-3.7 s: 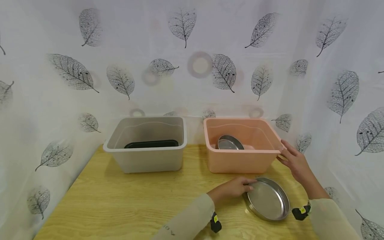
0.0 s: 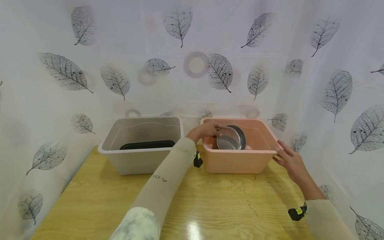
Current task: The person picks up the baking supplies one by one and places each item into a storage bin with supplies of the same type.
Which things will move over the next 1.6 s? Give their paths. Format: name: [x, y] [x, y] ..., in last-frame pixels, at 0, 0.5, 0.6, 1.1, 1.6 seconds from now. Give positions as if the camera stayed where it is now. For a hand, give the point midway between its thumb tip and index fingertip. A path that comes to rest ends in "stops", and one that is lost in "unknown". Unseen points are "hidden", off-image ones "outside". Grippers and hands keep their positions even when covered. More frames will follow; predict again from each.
right hand: [279, 145] [279, 145] [279, 144] [279, 144] [286, 140]

